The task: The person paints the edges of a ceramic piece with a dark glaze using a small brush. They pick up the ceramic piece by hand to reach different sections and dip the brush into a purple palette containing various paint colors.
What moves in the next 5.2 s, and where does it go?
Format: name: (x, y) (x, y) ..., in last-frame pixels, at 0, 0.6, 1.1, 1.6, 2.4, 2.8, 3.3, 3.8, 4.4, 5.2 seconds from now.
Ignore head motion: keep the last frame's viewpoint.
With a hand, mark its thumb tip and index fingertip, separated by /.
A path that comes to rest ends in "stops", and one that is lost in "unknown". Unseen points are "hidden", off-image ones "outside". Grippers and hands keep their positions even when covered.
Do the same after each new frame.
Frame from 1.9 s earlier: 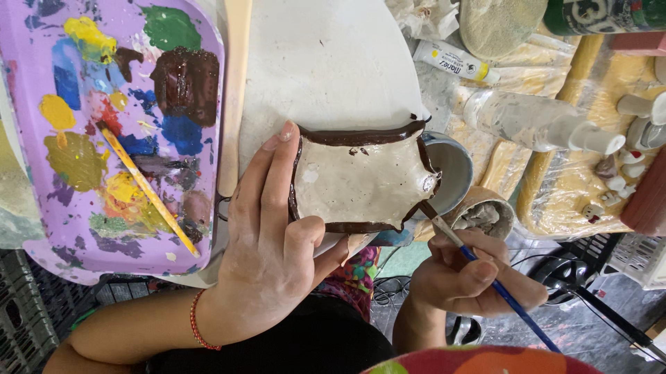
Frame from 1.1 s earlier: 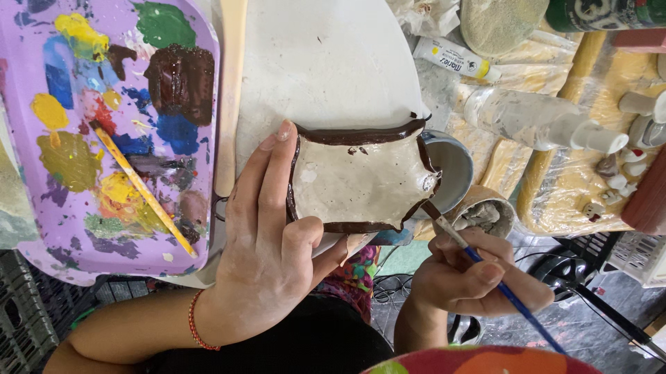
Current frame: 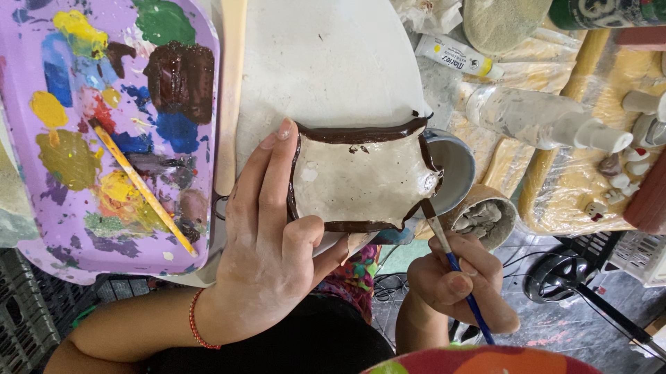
white ceramic dish with dark brown edges: (362, 180) (361, 180) (360, 180) (361, 179) (362, 180) (362, 180) (362, 185) (364, 203) (376, 216) (372, 202)
blue-handled paintbrush: (459, 273) (462, 273) (464, 272) (462, 273) (464, 273) (468, 274) (488, 282) (460, 311) (453, 306) (481, 324)
left hand: (362, 235)/(306, 221) (362, 231)/(307, 218) (365, 229)/(307, 217) (364, 231)/(305, 218) (363, 231)/(306, 219) (362, 233)/(307, 221) (365, 236)/(305, 224) (363, 246)/(309, 241) (295, 251)/(287, 246) (360, 259)/(339, 220)
right hand: (469, 278)/(483, 271) (472, 277)/(487, 270) (473, 274)/(486, 267) (474, 274)/(486, 267) (473, 273)/(487, 266) (482, 275)/(492, 267) (504, 304)/(510, 283) (432, 302)/(448, 283) (410, 266)/(449, 280) (471, 334)/(470, 285)

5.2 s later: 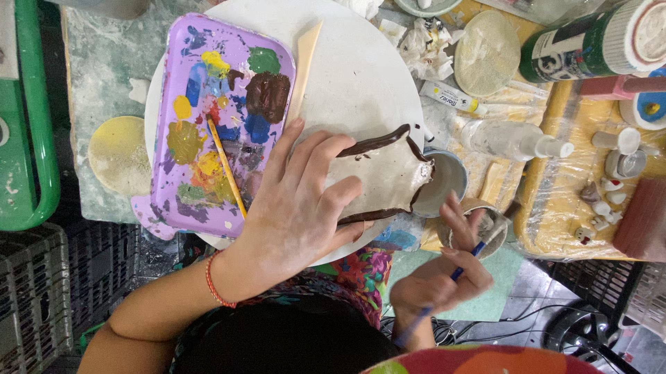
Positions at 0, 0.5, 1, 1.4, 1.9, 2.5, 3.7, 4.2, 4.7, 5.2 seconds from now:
white ceramic dish with dark brown edges: (377, 177) (352, 193) (332, 198) (350, 198) (357, 197) (350, 195) (344, 204) (344, 204) (340, 207) (333, 211)
blue-handled paintbrush: (458, 273) (453, 220) (365, 157) (535, 241) (505, 244) (555, 273) (350, 162) (345, 160) (327, 167) (318, 173)
left hand: (367, 230)/(355, 182) (352, 251)/(342, 203) (349, 247)/(331, 209) (356, 250)/(329, 220) (356, 243)/(329, 212) (355, 237)/(319, 211) (341, 258)/(312, 224) (341, 256)/(312, 221) (340, 260)/(312, 225) (334, 259)/(310, 222)
right hand: (448, 274)/(450, 250) (434, 199)/(444, 203) (313, 127)/(324, 127) (544, 243)/(547, 226) (484, 219)/(483, 216) (547, 256)/(545, 240) (311, 138)/(316, 138) (304, 134)/(307, 132) (285, 128)/(296, 134) (273, 137)/(286, 145)

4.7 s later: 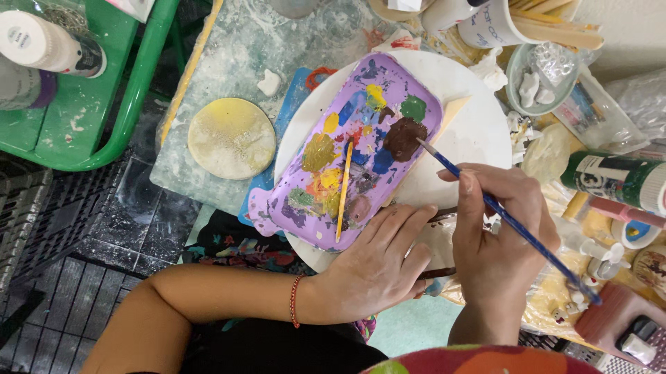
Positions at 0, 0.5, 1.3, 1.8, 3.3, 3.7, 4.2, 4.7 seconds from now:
blue-handled paintbrush: (507, 217) (494, 218) (491, 214) (495, 224) (507, 210) (499, 221) (499, 225) (521, 211)
right hand: (467, 169)/(479, 179) (450, 172)/(459, 183) (457, 173)/(464, 183) (444, 176)/(459, 187) (469, 173)/(474, 186) (458, 182)/(466, 194) (458, 176)/(469, 190) (468, 167)/(471, 183)

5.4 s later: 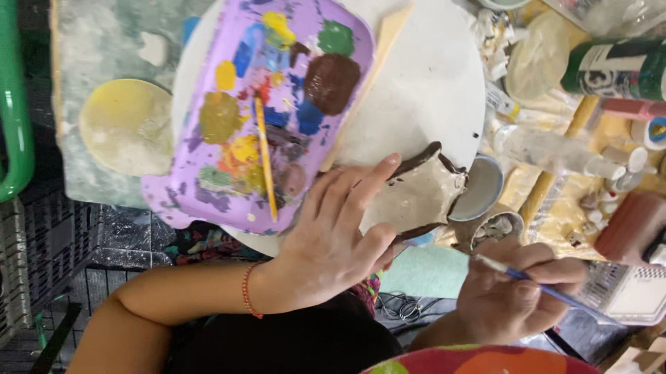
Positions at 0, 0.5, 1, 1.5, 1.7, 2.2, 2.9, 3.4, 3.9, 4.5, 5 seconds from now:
blue-handled paintbrush: (539, 287) (523, 284) (524, 269) (522, 260) (522, 259) (524, 256) (525, 256) (526, 259) (528, 262) (528, 267) (531, 276)
left hand: (388, 244)/(375, 229) (396, 224)/(399, 263) (388, 227)/(389, 260) (383, 228)/(387, 265) (384, 225)/(387, 269) (384, 227)/(391, 262) (383, 227)/(389, 264) (382, 224)/(390, 263) (385, 225)/(389, 260) (383, 224)/(387, 261) (382, 225)/(385, 265)
right hand: (551, 284)/(543, 275) (500, 281)/(489, 262) (504, 264)/(489, 253) (506, 254)/(490, 246) (506, 253)/(490, 246) (506, 250)/(490, 242) (511, 251)/(493, 244) (513, 251)/(495, 242) (513, 255)/(497, 244) (514, 256)/(503, 247) (528, 264)/(516, 254)

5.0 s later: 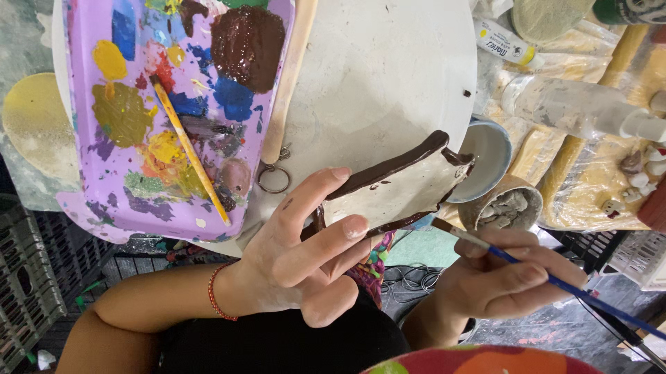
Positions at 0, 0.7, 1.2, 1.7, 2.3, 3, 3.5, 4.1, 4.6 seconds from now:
blue-handled paintbrush: (547, 277) (530, 262) (533, 263) (535, 260) (537, 258) (544, 269) (547, 294) (449, 282) (436, 276)
left hand: (356, 221)/(342, 282) (356, 221)/(342, 280) (356, 222)/(344, 282) (354, 223)/(344, 282) (357, 222)/(346, 280) (356, 224)/(343, 281) (380, 238)/(351, 245) (390, 231)/(345, 273) (378, 231)/(343, 279)
right hand: (544, 265)/(531, 247) (511, 256)/(493, 235) (513, 257)/(500, 234) (515, 254)/(500, 231) (522, 249)/(504, 228) (534, 260)/(524, 238) (532, 284)/(514, 264) (461, 313)/(470, 296) (437, 294)/(449, 278)

